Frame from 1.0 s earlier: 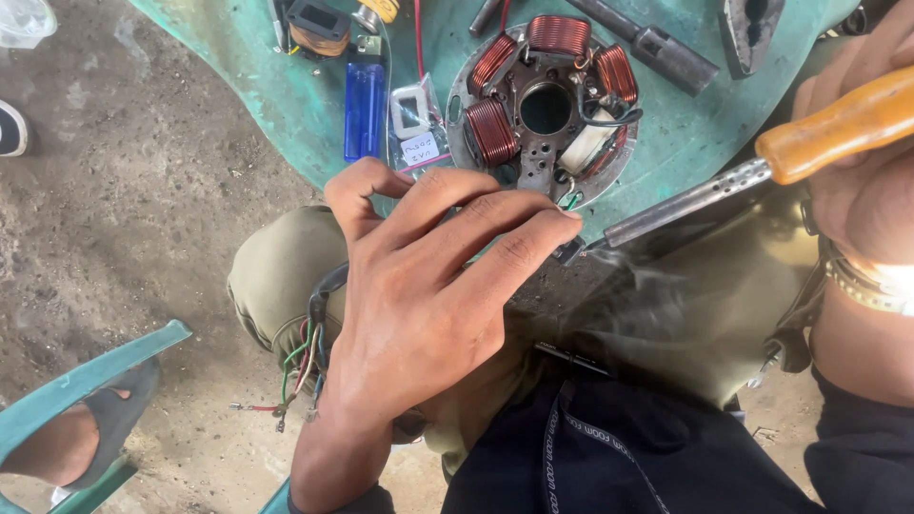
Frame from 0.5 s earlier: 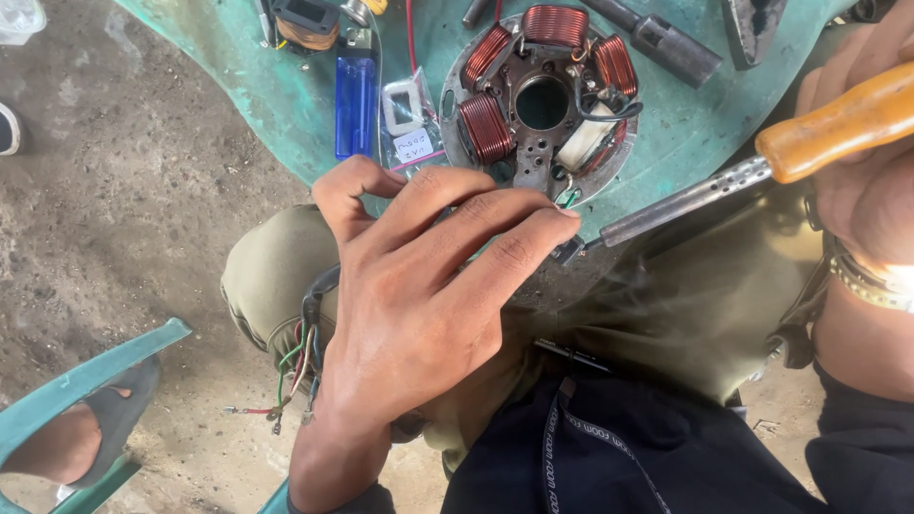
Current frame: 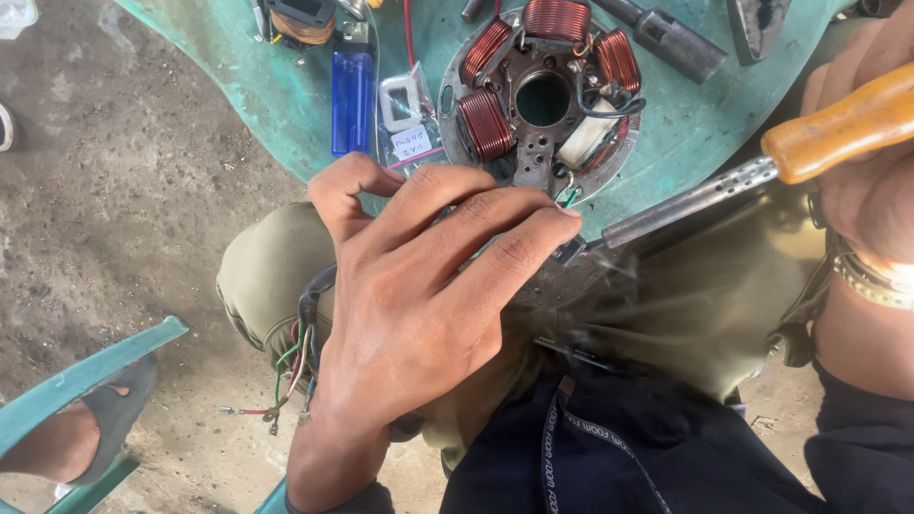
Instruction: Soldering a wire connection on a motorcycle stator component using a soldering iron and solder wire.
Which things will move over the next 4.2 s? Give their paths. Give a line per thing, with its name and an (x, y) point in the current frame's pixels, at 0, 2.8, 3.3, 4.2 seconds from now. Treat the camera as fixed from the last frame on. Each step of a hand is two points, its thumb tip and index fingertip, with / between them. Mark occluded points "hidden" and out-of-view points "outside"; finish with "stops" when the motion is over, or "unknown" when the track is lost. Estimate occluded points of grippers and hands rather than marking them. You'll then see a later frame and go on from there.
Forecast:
soldering iron with orange handle: (784, 153) (803, 155) stops
right hand: outside/(872, 117) (899, 124)/(890, 134) (895, 127)/(876, 130) (894, 138)/(879, 145)

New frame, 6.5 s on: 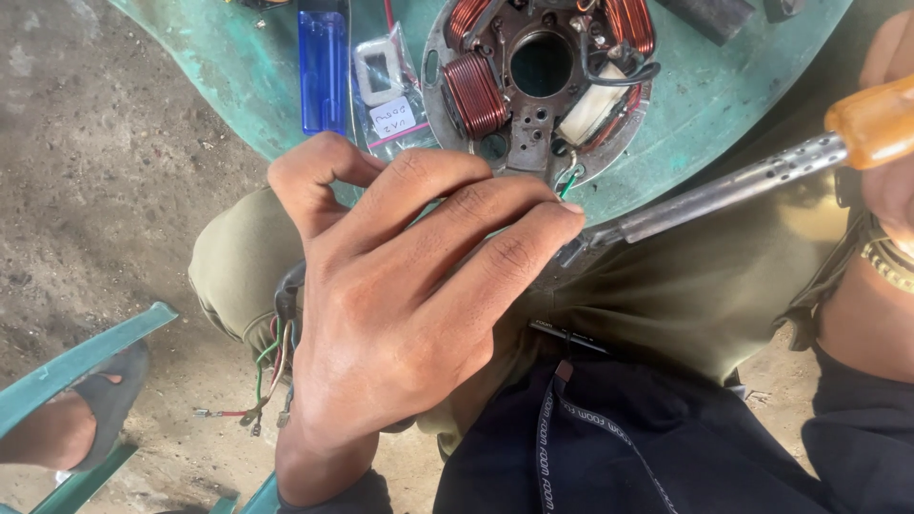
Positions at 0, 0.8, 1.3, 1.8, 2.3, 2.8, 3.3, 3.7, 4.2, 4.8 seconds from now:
soldering iron with orange handle: (845, 133) (841, 10) (775, 54) (821, 223) (740, 302) (736, 299) stops
small black pickup coil: (570, 251) (561, 269) (560, 267) (537, 262) (533, 252) (534, 248) stops
left hand: (516, 183)/(564, 225) (536, 264)/(538, 284) (528, 265)/(533, 284) (544, 277)/(506, 276) (536, 259)/(503, 267) (532, 254)/(504, 264) (527, 248)/(510, 267) stops
right hand: (839, 155)/(862, 145) (904, 163)/(898, 146) (852, 186)/(787, 104) (831, 287)/(852, 248) (855, 328)/(769, 347) (858, 376)/(820, 352) (838, 367)/(785, 359) (858, 383)/(859, 339) (854, 382)/(869, 332) (855, 386)/(866, 336)

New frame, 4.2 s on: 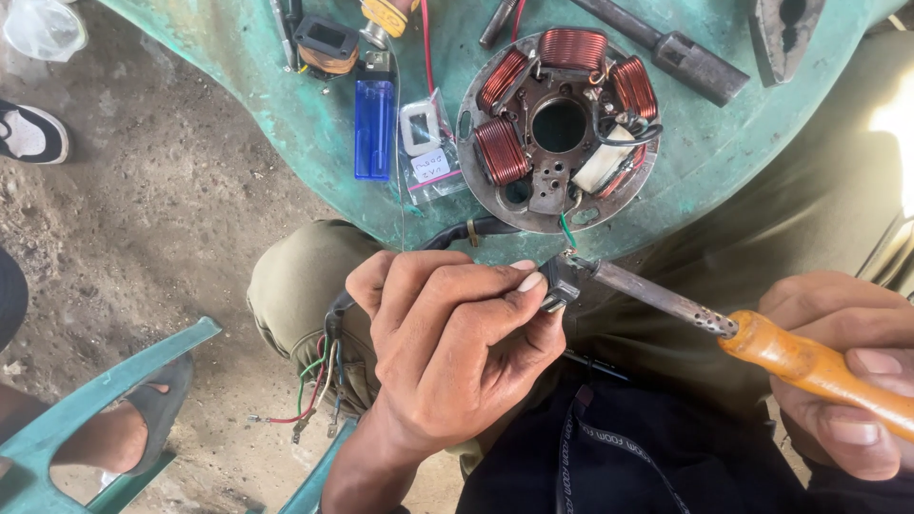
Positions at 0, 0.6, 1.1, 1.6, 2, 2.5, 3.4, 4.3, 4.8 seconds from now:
soldering iron with orange handle: (745, 336) (744, 335) (747, 337) (747, 337) (742, 336) (741, 336) (746, 343) (756, 340) (787, 325)
right hand: (864, 416)/(871, 368) (866, 420)/(869, 372) (870, 422)/(856, 371) (871, 424)/(859, 368) (862, 426)/(834, 368) (851, 417)/(825, 376) (863, 426)/(815, 394) (853, 419)/(809, 400) (895, 433)/(832, 361)

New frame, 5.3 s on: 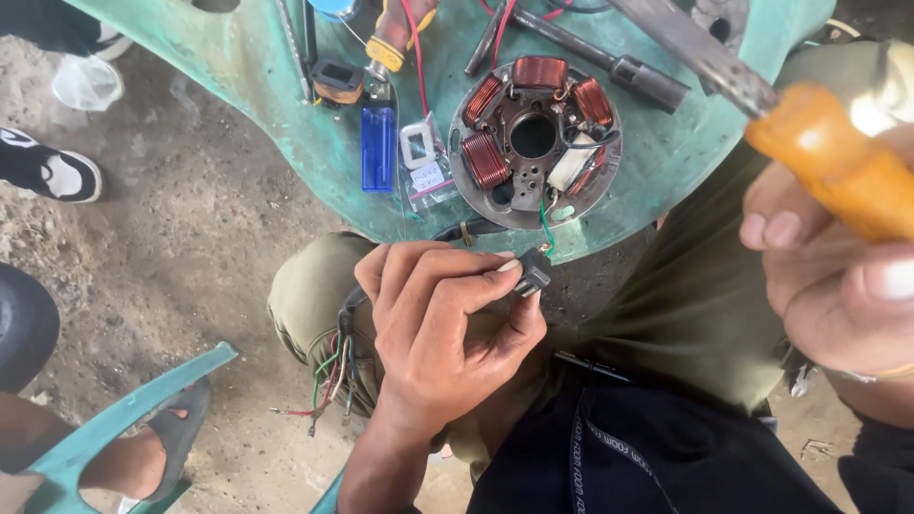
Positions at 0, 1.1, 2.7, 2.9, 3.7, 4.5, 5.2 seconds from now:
soldering iron with orange handle: (788, 126) (551, 139) (807, 162) (788, 233) (697, 327) (677, 327) (690, 330)
left hand: (533, 277)/(508, 282) (521, 281)/(508, 254) (518, 278)/(514, 278) (523, 281)/(511, 277) (520, 284)/(511, 277) (519, 285)/(511, 273) (521, 283)/(516, 283)
right hand: (887, 256)/(850, 229) (570, 222)/(567, 244) (781, 314)/(805, 250) (806, 292)/(782, 282) (754, 379)/(728, 343) (739, 383)/(763, 343) (722, 370)/(721, 351)

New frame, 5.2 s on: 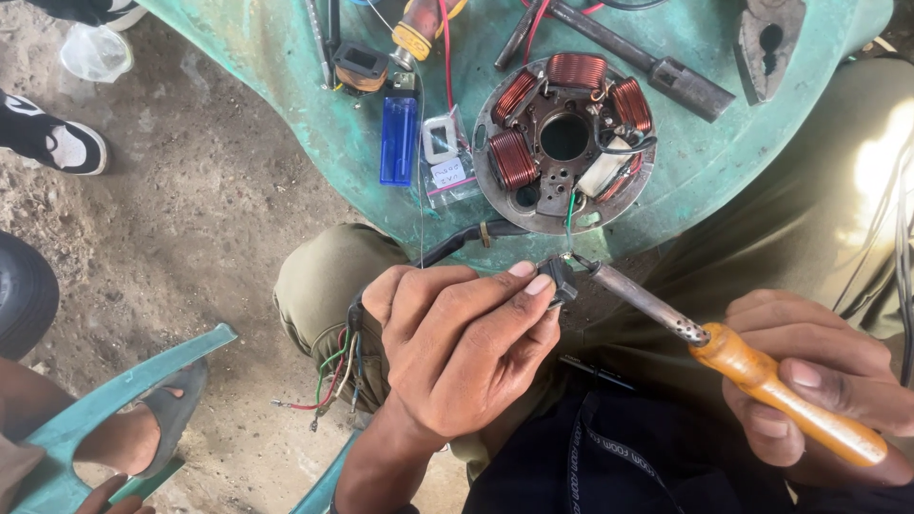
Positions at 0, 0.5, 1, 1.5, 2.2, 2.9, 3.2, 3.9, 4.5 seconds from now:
right hand: (747, 390)/(747, 370) (757, 400)/(786, 373) (756, 384)/(730, 356) (761, 405)/(778, 372) (746, 391)/(742, 360) (763, 404)/(740, 363) (762, 407)/(743, 364) stops

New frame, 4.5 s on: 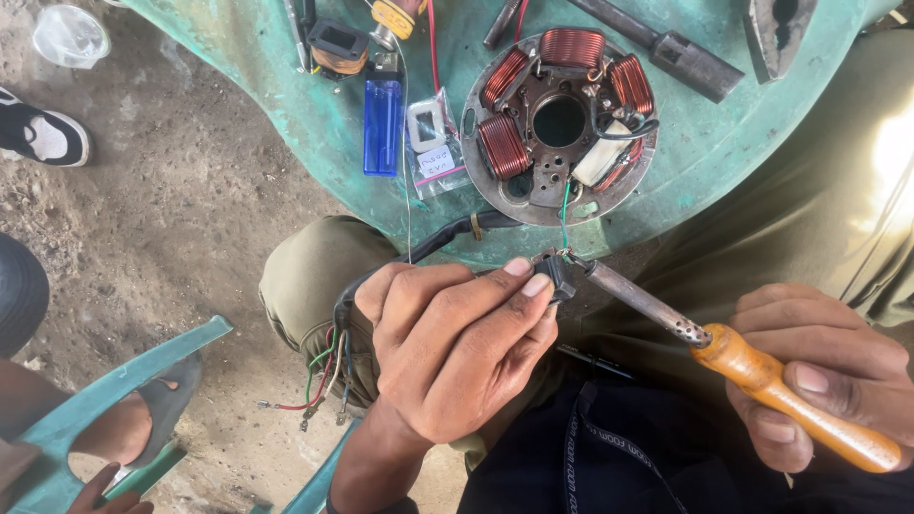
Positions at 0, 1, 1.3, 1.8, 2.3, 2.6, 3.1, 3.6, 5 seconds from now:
right hand: (761, 405)/(752, 355) (762, 398)/(751, 360) (767, 409)/(754, 361) (763, 407)/(753, 361) (769, 413)/(755, 365) (766, 404)/(750, 362) (766, 400)/(754, 364) (766, 405)/(756, 363) (783, 420)/(810, 376)

